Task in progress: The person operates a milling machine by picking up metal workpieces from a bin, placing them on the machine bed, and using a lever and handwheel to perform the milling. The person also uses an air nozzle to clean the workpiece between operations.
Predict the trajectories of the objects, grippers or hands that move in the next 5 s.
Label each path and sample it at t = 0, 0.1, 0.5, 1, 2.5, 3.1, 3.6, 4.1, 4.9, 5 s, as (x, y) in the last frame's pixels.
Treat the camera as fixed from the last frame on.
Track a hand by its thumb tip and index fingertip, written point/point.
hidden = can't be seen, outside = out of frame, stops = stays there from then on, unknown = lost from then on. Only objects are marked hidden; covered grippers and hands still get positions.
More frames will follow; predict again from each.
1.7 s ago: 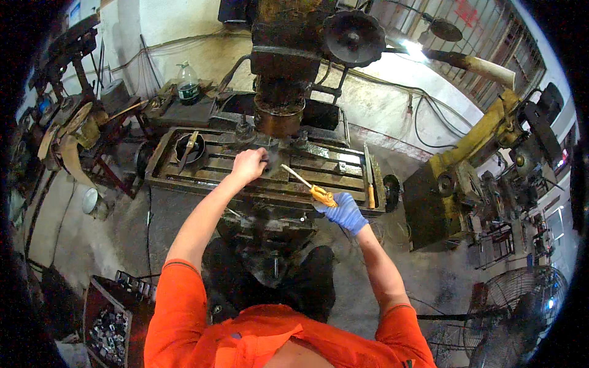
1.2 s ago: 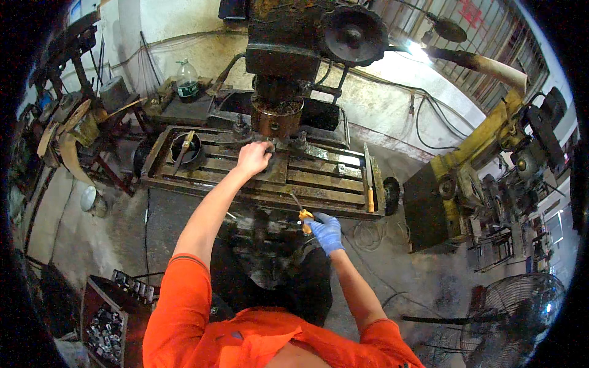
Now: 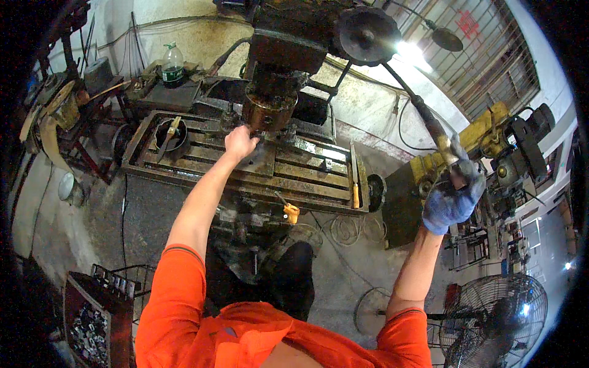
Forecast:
wooden-handled oil brush: (168, 137) (168, 137) (170, 136) (198, 138) (170, 132) (213, 144) (253, 143) (239, 140) (169, 138) (174, 136)
long machine feed lever: (436, 132) (437, 130) (430, 135) (431, 132) (407, 138) (419, 137) (436, 126) (477, 91) (470, 75) (470, 75)
left hand: (257, 140)/(247, 134) (256, 140)/(247, 134) (175, 143)/(168, 126) (183, 145)/(184, 141) (167, 139)/(164, 134) (197, 156)/(198, 149) (243, 153)/(245, 144) (231, 149)/(233, 139) (167, 158)/(163, 145) (169, 157)/(164, 143)
right hand: (472, 177)/(453, 166) (469, 176)/(452, 165) (466, 184)/(447, 174) (472, 182)/(449, 174) (435, 196)/(416, 191) (453, 188)/(434, 178) (478, 171)/(460, 161) (514, 109)/(513, 96) (288, 219)/(290, 218) (287, 217)/(290, 216)

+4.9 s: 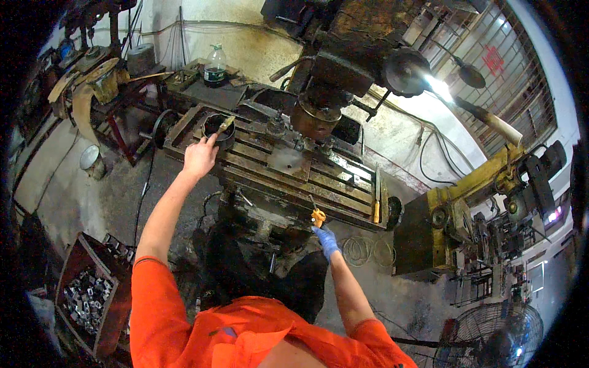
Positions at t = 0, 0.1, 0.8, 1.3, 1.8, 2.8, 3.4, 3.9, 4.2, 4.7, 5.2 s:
yellow-handled tool with metal shaft: (318, 214) (322, 216) (316, 185) (292, 196) (260, 250) (269, 245) (268, 245) (272, 242) (280, 229) (329, 201) (320, 218)
small metal block: hidden hidden hidden hidden hidden (75, 289) (133, 214) (197, 201) (237, 193) (291, 157) (299, 149)
left hand: (215, 148)/(213, 135) (218, 146)/(216, 133) (166, 158)/(164, 154) (180, 185)/(177, 179) (211, 215)/(212, 202) (78, 288)/(72, 288) (143, 211)/(140, 201) (193, 191)/(195, 189) (237, 189)/(237, 190) (289, 158)/(290, 152) (296, 155)/(297, 147)
right hand: (313, 227)/(315, 227) (312, 225)/(315, 225) (319, 206)/(328, 208) (300, 218)/(309, 217) (274, 269)/(276, 262) (276, 266)/(280, 259) (276, 265)/(283, 261) (276, 262)/(278, 252) (285, 247)/(299, 246) (326, 213)/(327, 209) (324, 234)/(329, 231)

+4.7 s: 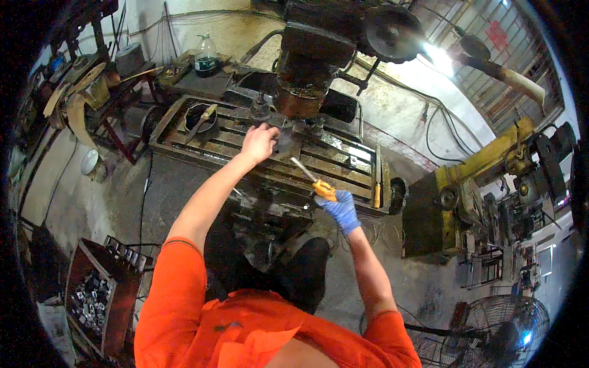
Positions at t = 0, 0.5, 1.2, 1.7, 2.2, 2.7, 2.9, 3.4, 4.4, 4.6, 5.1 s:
yellow-handled tool with metal shaft: (319, 186) (312, 204) stops
long machine feed lever: (495, 71) (495, 71) (497, 81) (457, 121) (447, 126) (444, 135) (452, 149) (426, 152) (445, 133) (452, 125) (490, 95)
small metal block: (275, 141) (284, 131) (283, 124) stops
small metal block: hidden hidden hidden hidden hidden hidden hidden (80, 305) (158, 169) (224, 157) (229, 149)
left hand: (273, 142)/(274, 135) (281, 138)/(282, 129) (285, 130)/(283, 119) (285, 132)/(275, 128) (285, 132)/(275, 126) (220, 155)/(223, 144) (146, 190)/(145, 178) (82, 303)/(78, 304) (150, 168)/(155, 160) (214, 153)/(221, 147) (228, 151)/(231, 142)
right hand: (316, 199)/(318, 193) (318, 220)/(324, 216) (548, 112)/(537, 89) (499, 172)/(482, 167) (484, 181)/(469, 163) (477, 183)/(471, 164) (463, 180)/(469, 170) (445, 168)/(441, 182) (465, 170)/(462, 171) (486, 172)/(480, 161) (533, 133)/(534, 120)

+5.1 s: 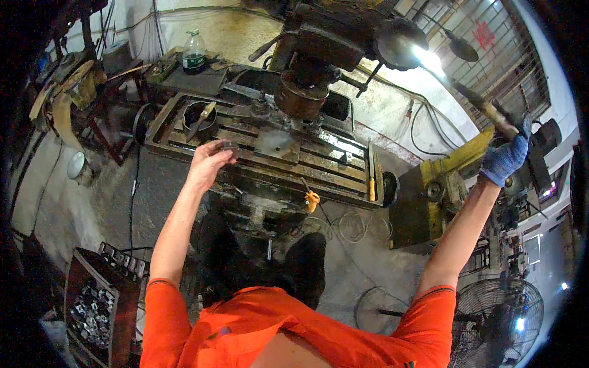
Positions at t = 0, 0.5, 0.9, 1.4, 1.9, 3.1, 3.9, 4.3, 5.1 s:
yellow-handled tool with metal shaft: (311, 198) (307, 196) (363, 178) (297, 145) (331, 175) (309, 196) stops
wooden-handled oil brush: (201, 121) (201, 121) (201, 121) (201, 121) (201, 121) (201, 121) (201, 121) (201, 121) (259, 124)
long machine feed lever: (478, 101) (482, 89) (482, 89) (482, 89) (482, 89) (482, 89) (449, 125) (440, 125) (443, 129)
small metal block: (229, 148) (224, 163) (218, 164) (225, 178) (275, 133) (281, 123) stops
left hand: (229, 150)/(230, 141) (221, 154)/(217, 158) (214, 152)/(212, 158) (234, 167)/(229, 171) (275, 138)/(265, 134) (278, 129)/(273, 120) (280, 129)/(271, 125) (270, 127)/(267, 113) (252, 125)/(250, 123)
right hand: (514, 130)/(515, 119) (303, 205)/(303, 204) (342, 187)/(346, 183) (299, 160)/(311, 162) (329, 193)/(335, 191) (460, 145)/(463, 131) (477, 172)/(462, 162) (465, 171)/(452, 165) (472, 176)/(456, 171)

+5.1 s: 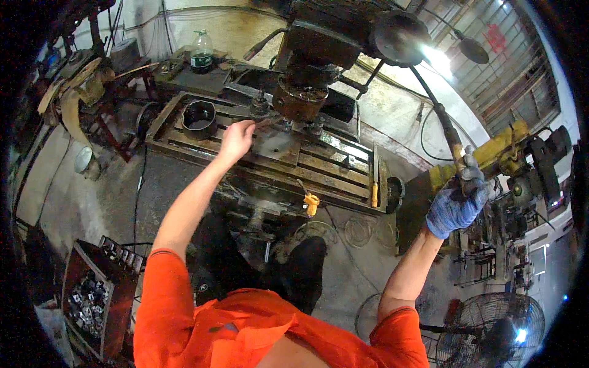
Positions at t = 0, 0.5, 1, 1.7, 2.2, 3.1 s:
wooden-handled oil brush: (260, 124) (270, 132) (282, 139) (282, 137) (282, 134) (272, 127)
long machine feed lever: (451, 133) (443, 134) (436, 142) (433, 140) (445, 137) (496, 96)
left hand: (253, 126)/(253, 123) (267, 128)/(266, 126) (269, 141)/(269, 139) (269, 143)/(268, 138) (269, 140)/(270, 135) (264, 131)/(263, 126)
right hand: (482, 188)/(465, 182) (476, 190)/(457, 193) (460, 195)/(443, 185) (456, 195)/(440, 180) (471, 191)/(457, 168) (533, 119)/(534, 104)

